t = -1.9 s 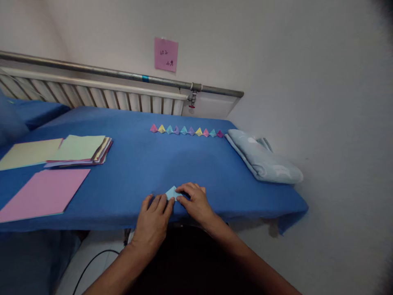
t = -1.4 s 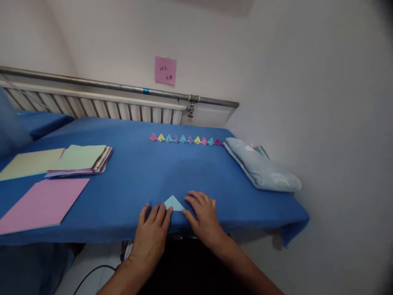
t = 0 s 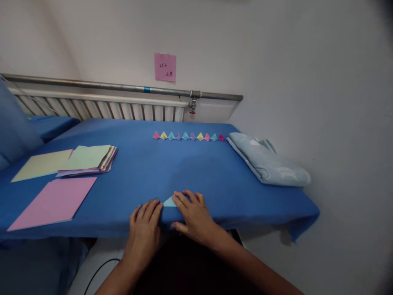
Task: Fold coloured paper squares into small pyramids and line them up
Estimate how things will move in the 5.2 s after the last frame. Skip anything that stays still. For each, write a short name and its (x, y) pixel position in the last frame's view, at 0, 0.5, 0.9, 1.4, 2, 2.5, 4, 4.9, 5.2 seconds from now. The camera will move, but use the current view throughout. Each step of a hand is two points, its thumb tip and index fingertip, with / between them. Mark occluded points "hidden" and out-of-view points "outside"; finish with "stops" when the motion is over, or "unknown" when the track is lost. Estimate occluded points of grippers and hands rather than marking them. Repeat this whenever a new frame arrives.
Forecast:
light blue folded paper: (171, 202) (166, 215) (169, 203) (166, 206) (166, 205) (169, 211) (168, 199) (168, 195) (170, 195)
left hand: (151, 221)/(163, 203) (167, 224)/(170, 223) (170, 208)/(170, 198) (168, 206)/(170, 199) (167, 208)/(170, 200) (169, 209)/(172, 201) (170, 200)/(173, 199) (167, 196)/(170, 190) (167, 197)/(171, 192)
right hand: (172, 223)/(171, 198) (174, 218)/(167, 209) (173, 211)/(165, 203) (168, 216)/(163, 204) (170, 214)/(163, 208) (170, 216)/(165, 207) (175, 203)/(173, 210) (174, 198)/(173, 203) (175, 198)/(174, 202)

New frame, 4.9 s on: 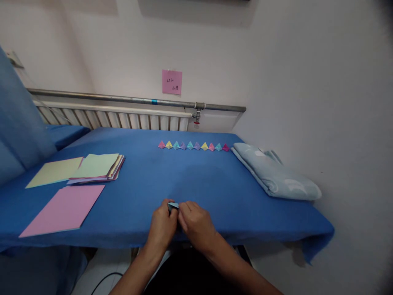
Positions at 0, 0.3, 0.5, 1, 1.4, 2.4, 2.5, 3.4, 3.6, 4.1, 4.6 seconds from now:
left hand: (172, 207)/(175, 201) (173, 208)/(177, 204) (173, 209)/(175, 201) (172, 210)/(174, 200) (175, 208)/(176, 200) (173, 209)/(175, 202) (174, 208)/(174, 202) (170, 207)/(172, 200) (173, 206)/(172, 198) (171, 213)/(175, 205) (173, 210)/(169, 208)
right hand: (180, 209)/(179, 215) (181, 210)/(180, 213) (181, 209)/(179, 211) (184, 207)/(179, 209) (184, 206)/(178, 209) (184, 207)/(176, 202) (185, 206)/(176, 202) (182, 209)/(173, 206) (184, 206)/(177, 203) (184, 205)/(177, 204) (182, 213)/(174, 209)

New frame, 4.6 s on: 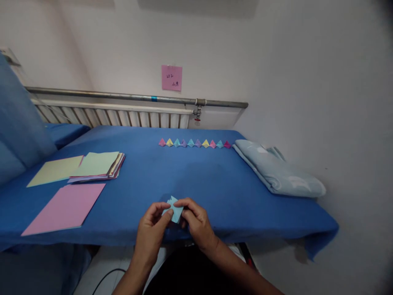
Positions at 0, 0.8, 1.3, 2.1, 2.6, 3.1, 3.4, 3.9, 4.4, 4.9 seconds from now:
light blue folded paper: (175, 211) (174, 210) (174, 217) (174, 220) (179, 238) (177, 223) (176, 225) (175, 227) stops
left hand: (174, 209)/(170, 207) (174, 212)/(171, 206) (171, 217)/(170, 213) (175, 221)/(176, 217) (175, 228)/(178, 227) (170, 221)/(171, 215) (171, 229)/(171, 216) (169, 227)/(168, 223) (168, 219)/(171, 218) (170, 215)/(175, 215)
right hand: (184, 211)/(175, 207) (179, 209)/(178, 211) (178, 222)/(175, 218) (181, 221)/(177, 220) (181, 226)/(181, 231) (176, 236)/(176, 221) (176, 231)/(173, 227) (175, 230)/(173, 233) (177, 224)/(175, 227) (181, 216)/(177, 217)

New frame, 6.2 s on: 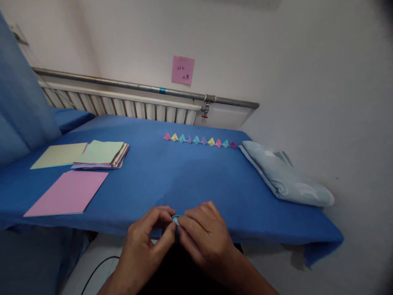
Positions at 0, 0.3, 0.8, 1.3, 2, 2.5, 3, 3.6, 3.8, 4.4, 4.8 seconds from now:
light blue folded paper: (176, 220) (175, 221) (176, 219) (178, 224) (179, 231) (177, 242) (177, 239) (173, 231) (176, 223) (177, 214) (174, 215)
left hand: (172, 222)/(172, 227) (169, 219)/(169, 228) (170, 222)/(174, 218) (173, 219)/(175, 224) (176, 219)/(177, 225) (172, 220)/(171, 230) (171, 215)/(171, 228) (170, 213)/(170, 223) (172, 218)/(174, 229) (165, 212)/(174, 223) (169, 214)/(171, 219)
right hand: (182, 224)/(178, 227) (180, 227)/(175, 229) (183, 223)/(177, 226) (178, 221)/(178, 224) (181, 217)/(182, 227) (180, 219)/(182, 231) (180, 219)/(183, 228) (178, 224)/(180, 232) (179, 217)/(183, 224) (180, 204)/(176, 218) (179, 205)/(172, 217)

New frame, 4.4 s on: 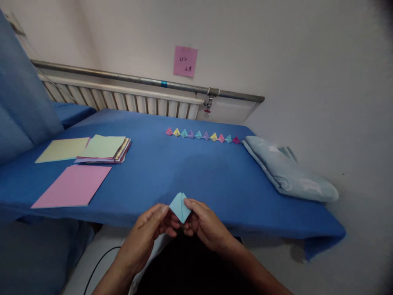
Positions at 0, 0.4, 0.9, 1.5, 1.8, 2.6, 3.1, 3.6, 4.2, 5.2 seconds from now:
light blue folded paper: (181, 207) (178, 208) (176, 217) (178, 210) (178, 210) (179, 210) (182, 216) (182, 215) (181, 211) (177, 204)
left hand: (169, 205)/(178, 216) (172, 208)/(174, 213) (170, 210)/(168, 222) (174, 212)/(173, 219) (174, 212)/(172, 220) (175, 210)/(168, 217) (174, 214)/(169, 232) (173, 213)/(168, 233) (175, 213)/(169, 233) (175, 210)/(171, 224)
right hand: (184, 198)/(179, 212) (183, 199)/(175, 211) (178, 204)/(178, 214) (183, 199)/(183, 209) (183, 199)/(182, 210) (183, 199)/(182, 209) (180, 202)/(181, 211) (186, 200)/(178, 204) (186, 200)/(189, 215) (182, 203)/(186, 215)

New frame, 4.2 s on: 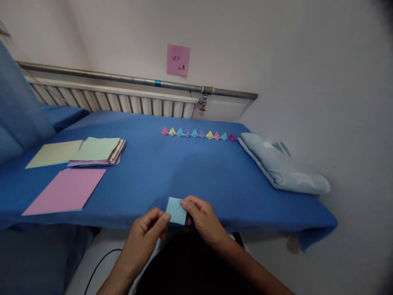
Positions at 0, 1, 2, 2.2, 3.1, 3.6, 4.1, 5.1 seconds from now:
light blue folded paper: (177, 211) (172, 204) (176, 207) (175, 202) (169, 206) (171, 205) stops
left hand: (170, 212)/(165, 233) (170, 210)/(167, 224) (172, 201)/(167, 213) (170, 197)/(165, 209) (160, 212)/(164, 208) (164, 212)/(168, 206) (167, 211)/(169, 203) (166, 207)/(168, 206)
right hand: (181, 199)/(185, 214) (178, 202)/(182, 214) (182, 197)/(181, 203) (187, 200)/(182, 198) (174, 217)/(169, 212) (175, 216)/(171, 207) (175, 212)/(173, 203) (178, 205)/(175, 205)

